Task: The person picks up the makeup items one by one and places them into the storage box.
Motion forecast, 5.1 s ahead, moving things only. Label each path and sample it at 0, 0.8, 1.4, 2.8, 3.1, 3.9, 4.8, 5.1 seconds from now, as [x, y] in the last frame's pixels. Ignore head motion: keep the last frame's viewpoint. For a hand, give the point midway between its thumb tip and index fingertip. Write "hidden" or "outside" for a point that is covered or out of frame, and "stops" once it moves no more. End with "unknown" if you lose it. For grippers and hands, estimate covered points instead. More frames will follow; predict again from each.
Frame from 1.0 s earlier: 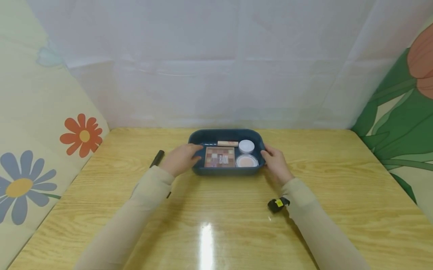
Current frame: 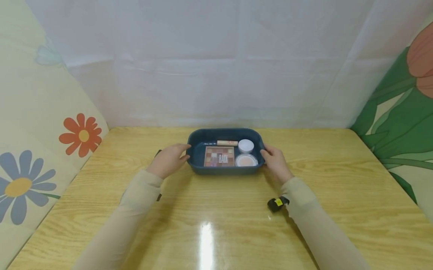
left hand: [190, 152] [181, 152] [174, 155] [162, 157] [161, 157] [161, 158] stops

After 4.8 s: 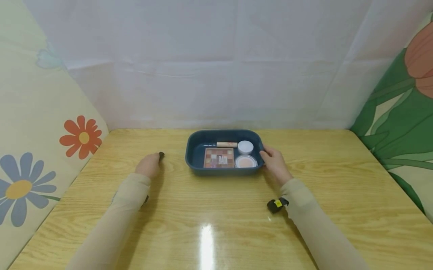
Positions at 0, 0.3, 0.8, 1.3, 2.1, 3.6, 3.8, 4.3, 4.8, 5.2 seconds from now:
black makeup tube: [160, 157] [160, 158] [162, 159] [164, 156] [171, 151] [185, 143] [188, 142] [195, 141] [201, 140] [204, 139]
left hand: [158, 162] [159, 162] [161, 165] [163, 159] [169, 154] [180, 149] [183, 148] [189, 148] [194, 147] [197, 146]

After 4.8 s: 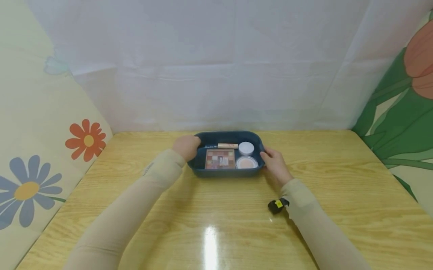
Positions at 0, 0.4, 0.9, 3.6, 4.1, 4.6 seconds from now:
black makeup tube: [202, 142] [205, 141] hidden hidden hidden [217, 140]
left hand: [196, 149] [199, 148] [204, 145] [216, 145] [211, 146] unknown

